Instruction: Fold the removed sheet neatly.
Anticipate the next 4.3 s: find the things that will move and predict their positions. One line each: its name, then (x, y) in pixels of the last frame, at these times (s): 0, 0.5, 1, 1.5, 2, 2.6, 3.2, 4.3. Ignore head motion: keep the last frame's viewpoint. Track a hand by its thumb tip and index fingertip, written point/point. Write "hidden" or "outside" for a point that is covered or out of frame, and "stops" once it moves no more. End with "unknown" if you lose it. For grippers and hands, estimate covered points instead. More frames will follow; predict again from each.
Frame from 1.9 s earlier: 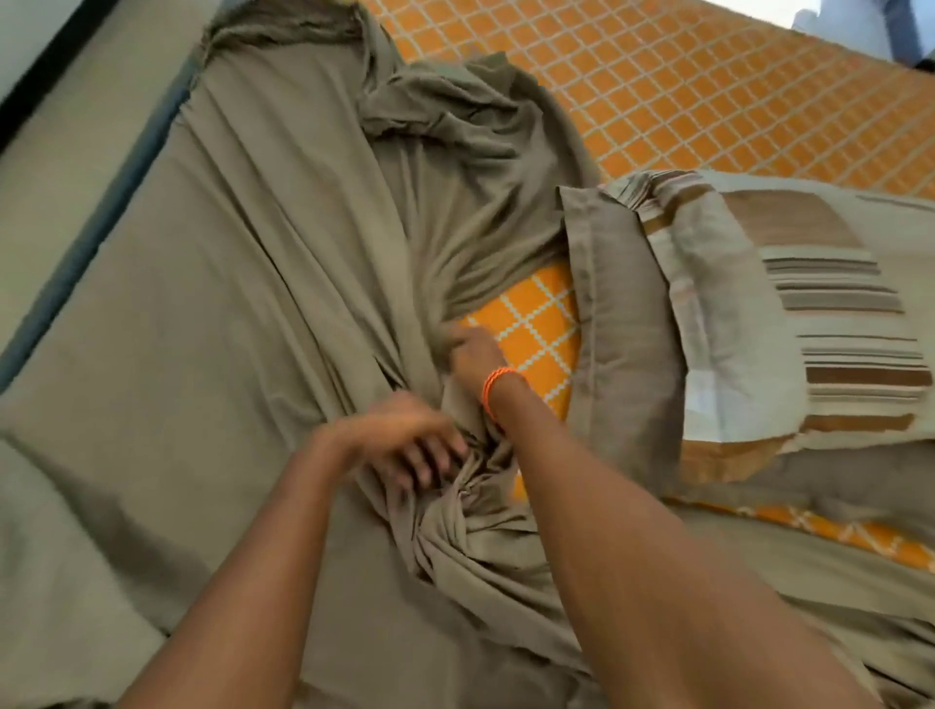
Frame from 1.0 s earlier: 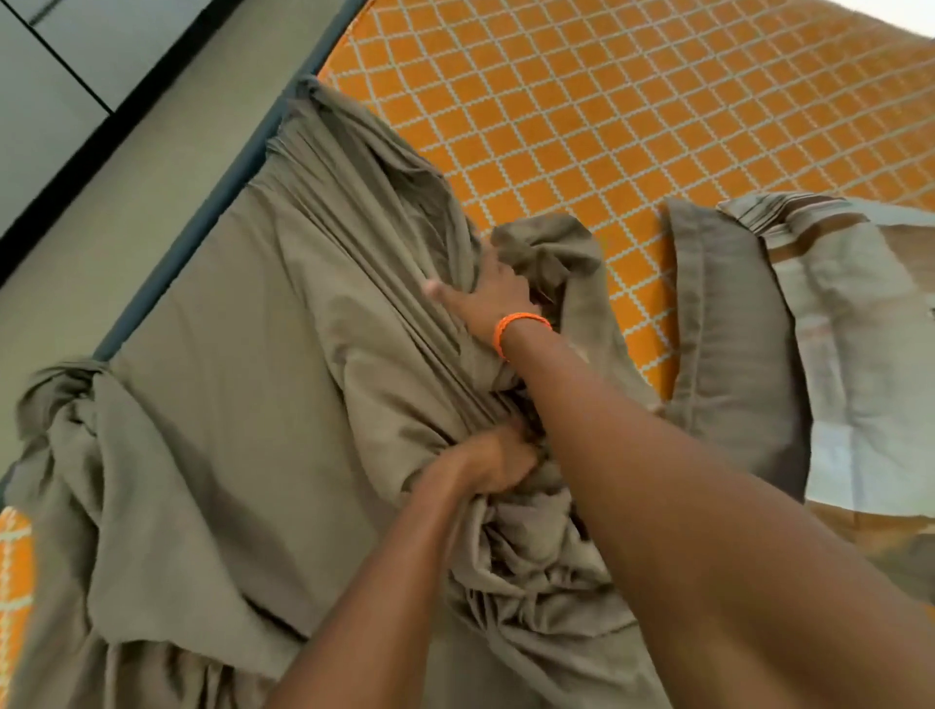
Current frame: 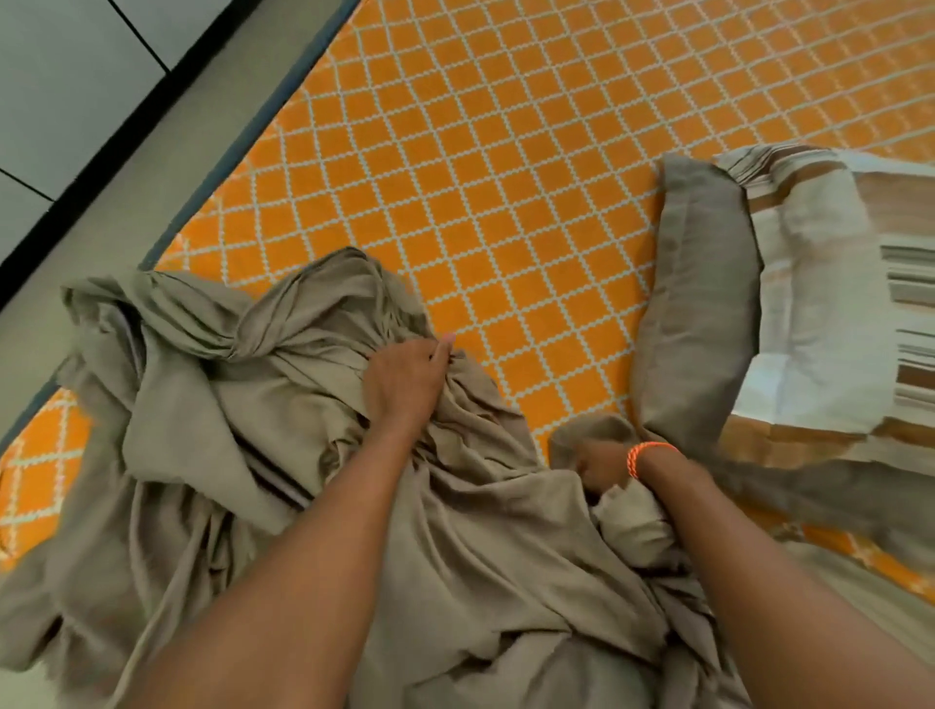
taupe bed sheet: (438, 541) (527, 634) (448, 486) stops
cream pillow with brown stripes: (847, 307) (847, 307) (847, 307) outside (803, 146) (494, 133) (545, 146) (545, 146)
plain taupe pillow: (701, 336) (701, 336) (701, 336) (701, 336) (701, 336) (701, 336) outside (519, 130)
left hand: (448, 335)/(427, 380) (527, 434)/(516, 469) (634, 373)/(613, 404) outside/(900, 309) (696, 198)/(662, 188) (545, 350)/(555, 358) (789, 362)/(762, 359) (480, 249)/(437, 242)
right hand: (573, 467)/(565, 477) (557, 481)/(520, 487) (767, 376)/(741, 371) outside (821, 175)/(891, 174) (628, 291)/(626, 271) (884, 426)/(895, 518) (609, 185)/(642, 234)

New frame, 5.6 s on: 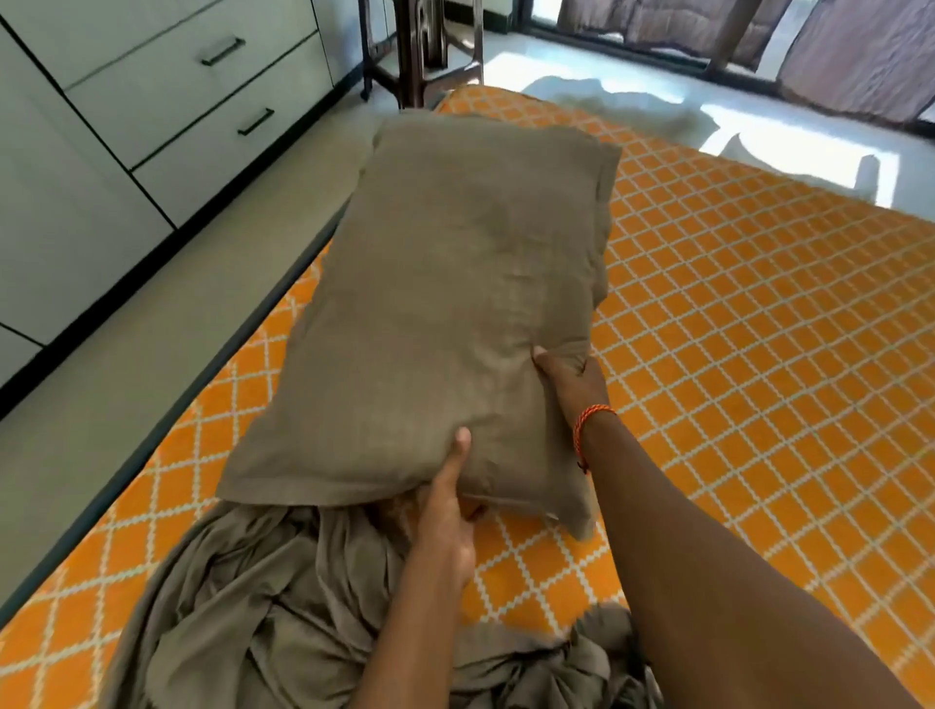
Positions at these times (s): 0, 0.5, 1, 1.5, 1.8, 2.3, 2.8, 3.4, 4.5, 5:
taupe bed sheet: (482, 665) (482, 665) (482, 665) (482, 665) (482, 665) (482, 665) outside outside outside outside
plain taupe pillow: (453, 307) (471, 328) (549, 392) (254, 678) stops
left hand: (475, 429)/(459, 443) (465, 446)/(453, 445) (519, 503)/(508, 513) outside outside outside outside outside outside unknown
right hand: (533, 345)/(567, 356) (545, 402)/(554, 411) (625, 479)/(636, 477) outside outside outside outside outside outside outside

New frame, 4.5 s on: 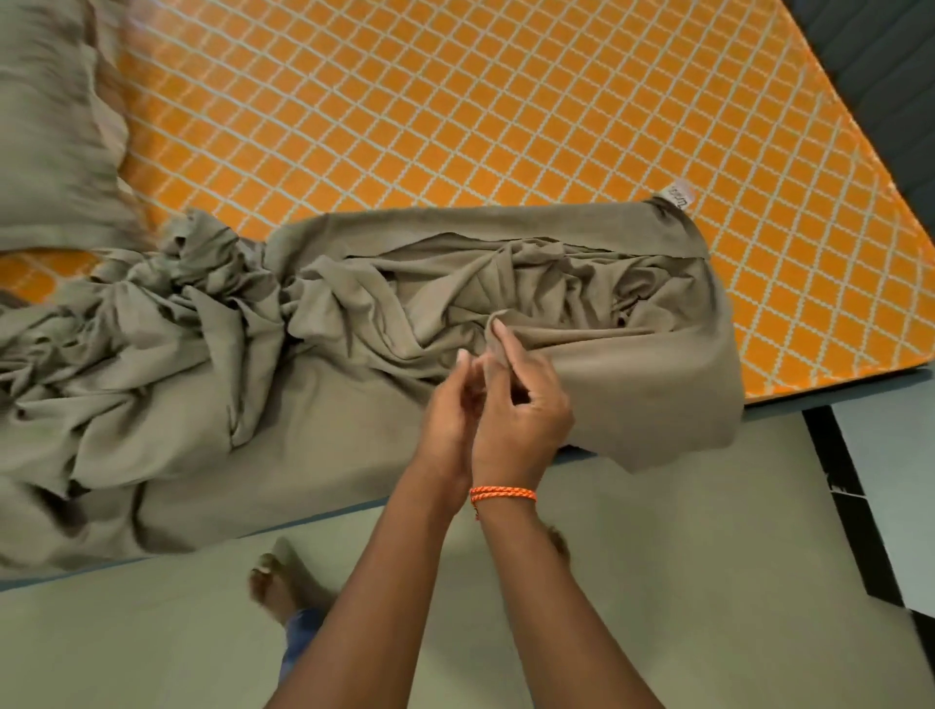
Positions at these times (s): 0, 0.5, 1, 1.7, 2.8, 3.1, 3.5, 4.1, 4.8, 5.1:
taupe bed sheet: (321, 380) (24, 379) outside (7, 424) outside outside outside outside outside outside
right hand: (498, 350)/(502, 325) outside outside outside outside outside outside outside outside outside

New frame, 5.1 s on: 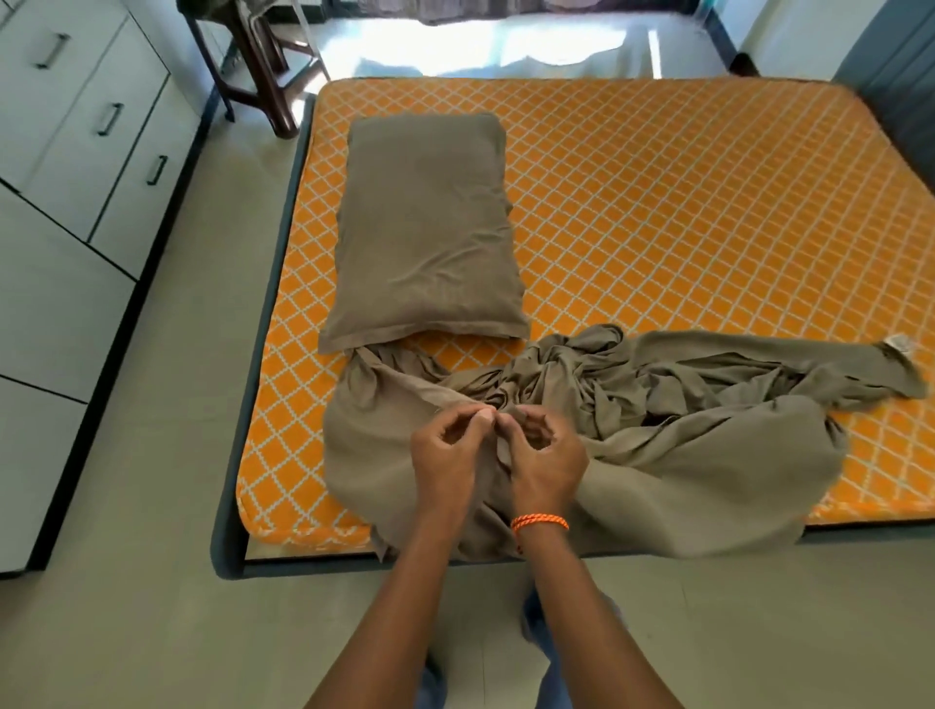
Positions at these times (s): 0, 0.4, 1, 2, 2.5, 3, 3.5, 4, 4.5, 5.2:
taupe bed sheet: (606, 439) (667, 405) (698, 376) (643, 384) (638, 398) (656, 391) (612, 370) (773, 370) outside outside
left hand: (486, 419)/(492, 413) (528, 380)/(507, 366) (569, 323)/(564, 324) (532, 317)/(552, 317) (543, 314)/(558, 317) (585, 296)/(599, 292) (667, 232)/(650, 249) outside/(930, 151) outside outside
right hand: (504, 418)/(514, 412) (545, 381)/(543, 364) (588, 315)/(587, 307) (554, 324)/(550, 299) (559, 328)/(565, 304) (591, 301)/(592, 282) (673, 272)/(689, 251) outside outside outside

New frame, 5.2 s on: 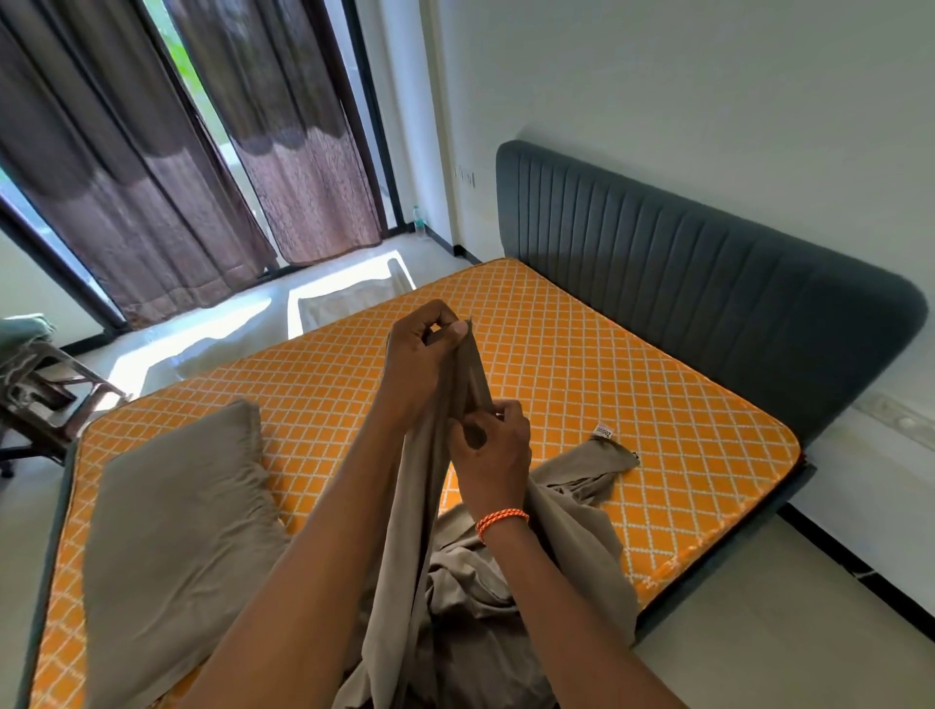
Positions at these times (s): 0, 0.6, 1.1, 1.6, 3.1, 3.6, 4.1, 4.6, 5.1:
taupe bed sheet: (467, 556) (445, 582) (420, 578) (420, 572) (335, 354) (190, 62) (213, 272) (220, 310) (221, 316)
left hand: (462, 327)/(455, 342) (420, 331)/(420, 348) (392, 328)/(391, 344) (383, 328)/(385, 342) (157, 85)/(178, 117) outside outside outside outside
right hand: (452, 419)/(456, 436) (471, 455)/(465, 465) (460, 468)/(453, 476) (462, 478)/(454, 491) (446, 152)/(429, 157) outside (252, 76)/(275, 120) (239, 163)/(226, 124) (255, 175)/(244, 119)

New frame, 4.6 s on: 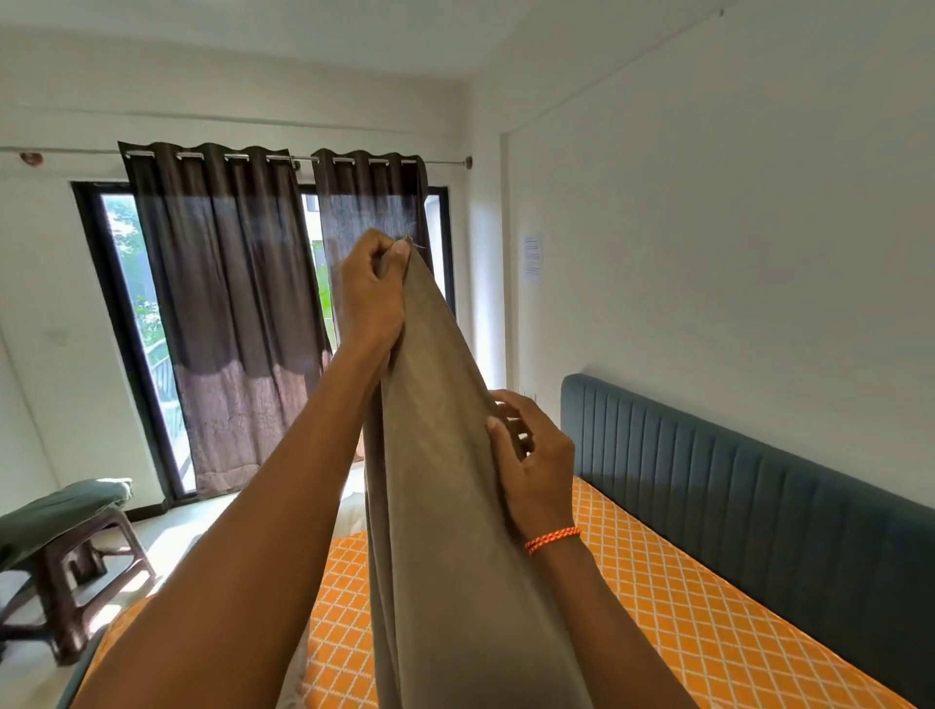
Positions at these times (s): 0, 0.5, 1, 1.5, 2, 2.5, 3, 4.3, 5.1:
taupe bed sheet: (453, 526) (448, 531) (466, 539) (477, 558) (486, 568) (490, 558) (477, 535) (492, 670) outside
left hand: (399, 242)/(403, 265) (397, 250)/(401, 273) (403, 260)/(406, 281) (406, 274)/(410, 289) (402, 283)/(407, 297) (365, 277)/(368, 293) (304, 317)/(307, 330) (350, 483)/(369, 474) (492, 522)/(494, 546)
right hand: (493, 417)/(492, 392) (496, 424)/(503, 390) (484, 431)/(491, 443) (510, 487)/(504, 498) (538, 525)/(538, 537) (580, 479)/(578, 495) (591, 429)/(601, 453) (528, 503)/(533, 518) (495, 524)/(503, 543)

